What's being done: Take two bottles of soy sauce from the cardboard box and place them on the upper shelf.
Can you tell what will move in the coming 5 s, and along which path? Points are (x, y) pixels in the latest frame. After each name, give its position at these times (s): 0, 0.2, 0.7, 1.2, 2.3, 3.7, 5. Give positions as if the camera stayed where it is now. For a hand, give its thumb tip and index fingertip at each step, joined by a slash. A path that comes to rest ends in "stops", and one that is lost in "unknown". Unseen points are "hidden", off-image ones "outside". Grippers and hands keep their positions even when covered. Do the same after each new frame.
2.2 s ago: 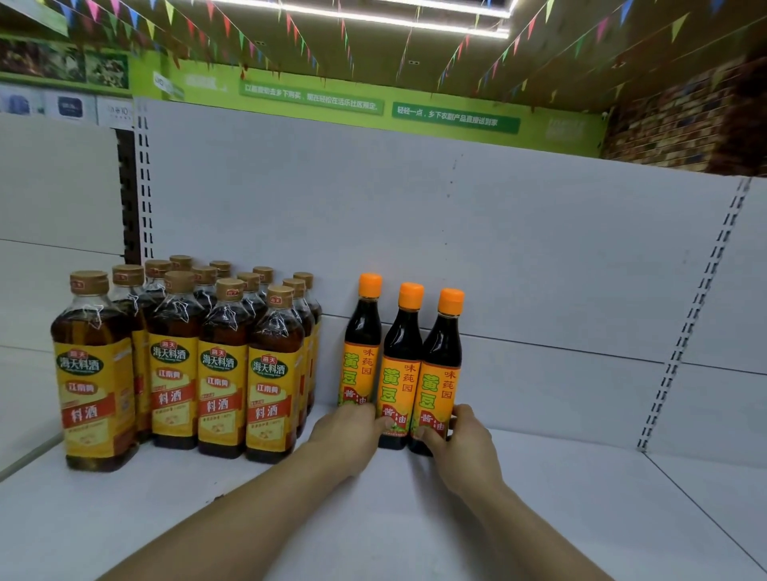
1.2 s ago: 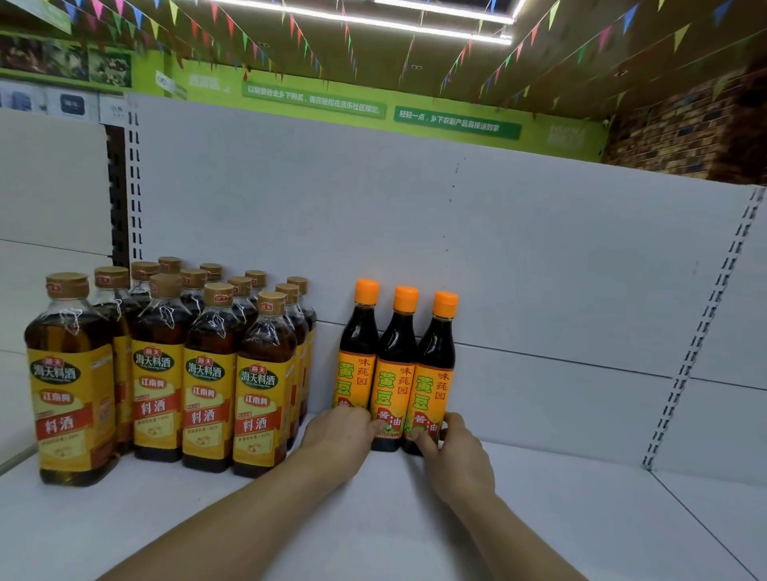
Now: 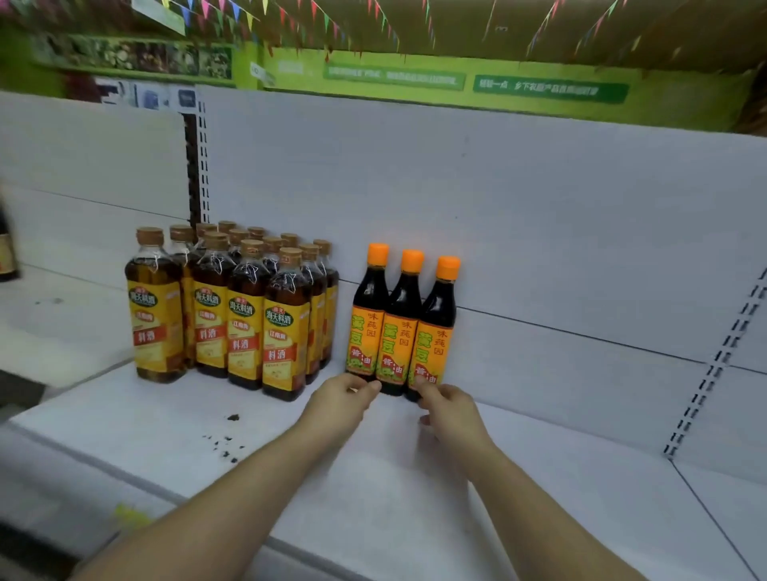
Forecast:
left hand: (377, 376)/(371, 386) (358, 379)/(357, 393) (265, 401)/(275, 411) (153, 484)/(177, 491) unknown
right hand: (417, 374)/(418, 390) (402, 379)/(407, 389) (344, 424)/(345, 445) (260, 540)/(272, 558) unknown

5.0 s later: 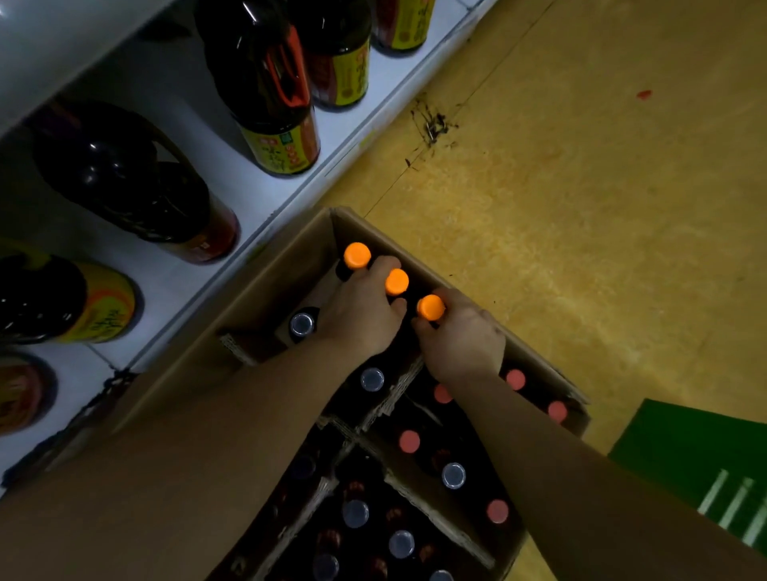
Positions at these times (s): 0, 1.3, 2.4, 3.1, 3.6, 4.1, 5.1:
orange-capped soy sauce bottle: (394, 291) (381, 307) (433, 246) hidden hidden hidden hidden
orange-capped soy sauce bottle: (428, 317) (422, 321) (619, 231) hidden hidden hidden hidden
left hand: (404, 298)/(400, 262) (392, 304)/(383, 289) (497, 211)/(461, 179) unknown
right hand: (418, 315)/(433, 295) (414, 317)/(430, 308) (605, 217)/(622, 184) unknown

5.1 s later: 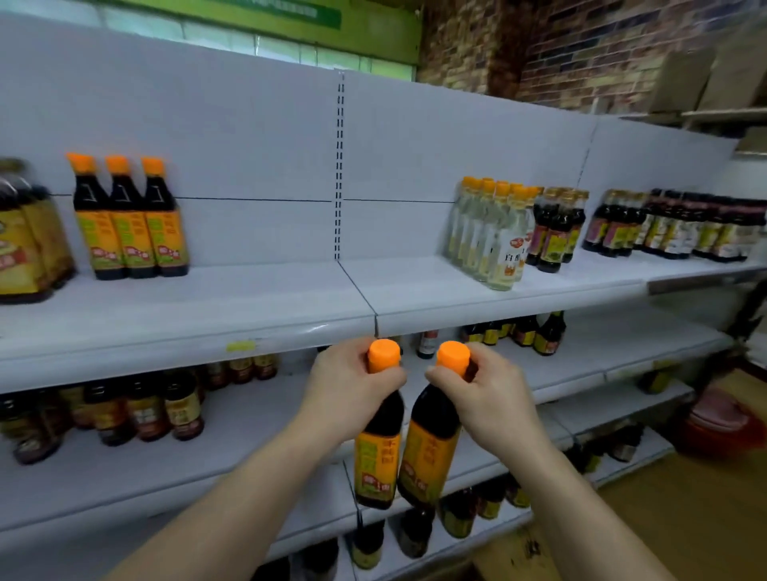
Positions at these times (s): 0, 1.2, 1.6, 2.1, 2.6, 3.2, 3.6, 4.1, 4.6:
orange-capped soy sauce bottle: (380, 428) outside (2, 345) (94, 263) (82, 236) (35, 235) (37, 241) stops
orange-capped soy sauce bottle: (434, 428) (26, 433) (87, 318) (155, 252) (139, 233) (83, 233) (80, 237) stops
left hand: (404, 371)/(378, 377) outside (38, 258)/outside (99, 183)/(66, 195) (88, 160)/(56, 169) (53, 171)/(28, 184) (51, 175)/(33, 190) (51, 174)/(40, 195) (40, 194)/(38, 199)
right hand: (428, 365)/(457, 384) (7, 328)/(71, 343) (48, 235)/(107, 252) (116, 172)/(156, 187) (98, 153)/(130, 171) (55, 168)/(95, 188) (55, 176)/(86, 194) (59, 179)/(88, 209) (68, 202)/(77, 203)

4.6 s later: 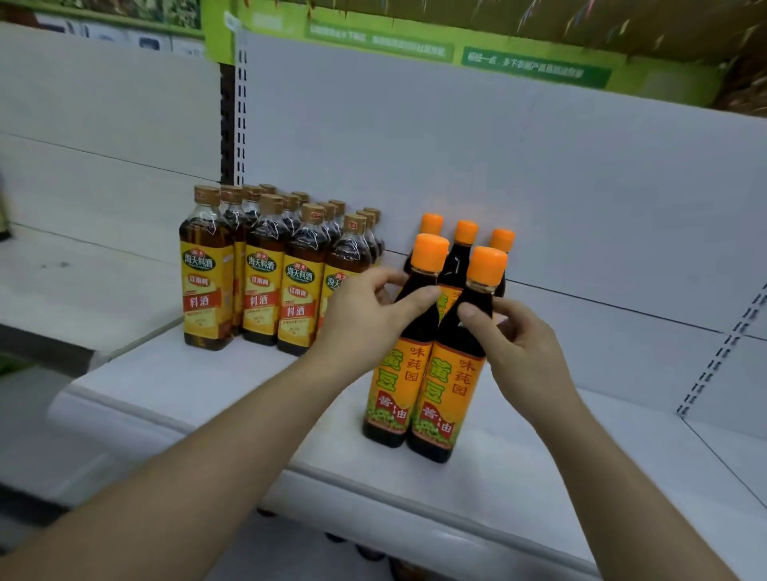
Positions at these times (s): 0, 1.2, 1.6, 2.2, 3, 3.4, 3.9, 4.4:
orange-capped soy sauce bottle: (405, 344) (408, 333) (408, 323) (410, 311) (412, 303) stops
orange-capped soy sauce bottle: (455, 357) (455, 344) (453, 332) (450, 318) (448, 308) stops
left hand: (435, 285)/(418, 283) (411, 387)/(402, 362) (413, 370)/(404, 349) (414, 351)/(403, 338) (415, 340)/(400, 335) (414, 338)/(400, 333) (411, 336)/(391, 334) (411, 336)/(393, 328)
right hand: (463, 304)/(462, 301) (436, 393)/(455, 357) (435, 375)/(446, 347) (435, 358)/(450, 347) (435, 344)/(448, 337) stops

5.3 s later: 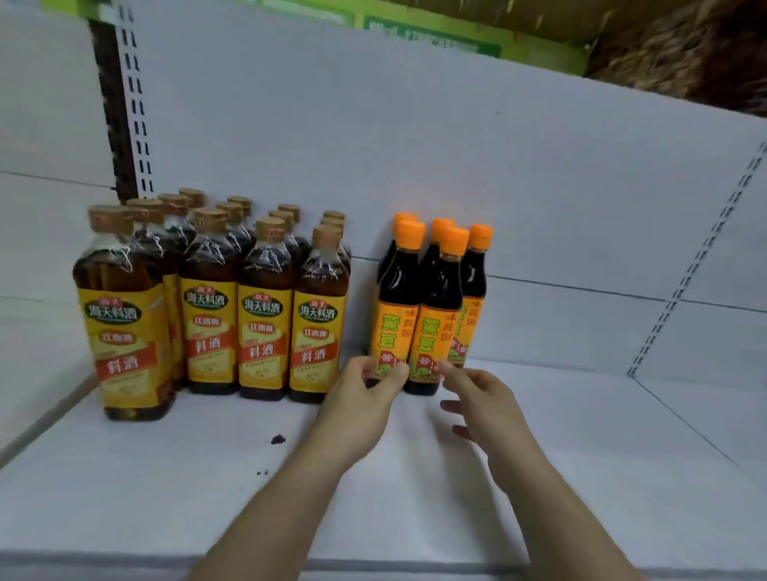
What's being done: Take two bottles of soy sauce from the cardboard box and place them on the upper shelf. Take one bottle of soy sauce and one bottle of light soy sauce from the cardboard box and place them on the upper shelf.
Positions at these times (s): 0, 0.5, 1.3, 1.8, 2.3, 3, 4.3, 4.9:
left hand: (398, 357)/(378, 354) (468, 389)/(446, 375) outside outside outside outside outside outside
right hand: (443, 360)/(444, 372) (531, 402)/(525, 416) outside unknown

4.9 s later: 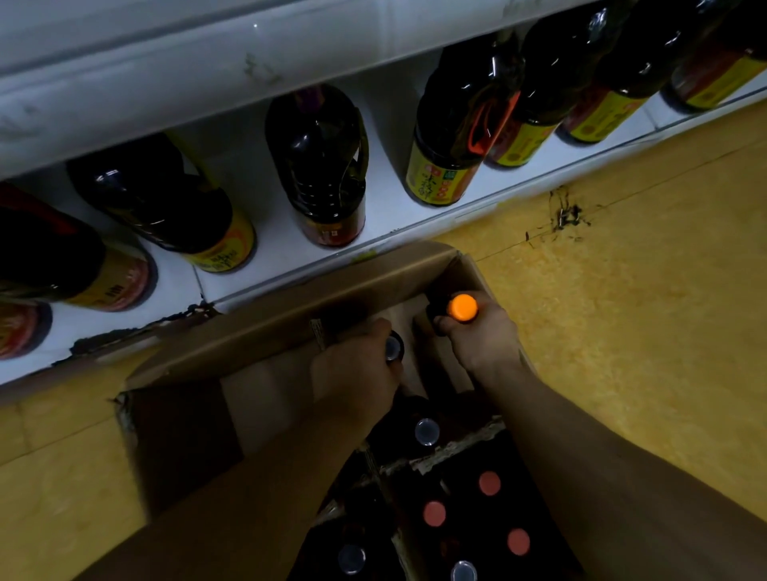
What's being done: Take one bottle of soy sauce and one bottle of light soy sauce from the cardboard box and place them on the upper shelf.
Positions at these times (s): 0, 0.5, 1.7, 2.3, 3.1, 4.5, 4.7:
orange-capped soy sauce bottle: (452, 313) (452, 314) (499, 343) outside hidden hidden hidden
gray-capped light soy sauce bottle with red label: (391, 351) (392, 352) (415, 346) (520, 363) hidden hidden hidden
left hand: (400, 349)/(388, 324) (402, 352)/(392, 334) (435, 344)/(410, 335) (602, 323)/(481, 324) unknown
right hand: (436, 318)/(452, 298) (439, 318)/(454, 300) (491, 350)/(504, 325) outside unknown

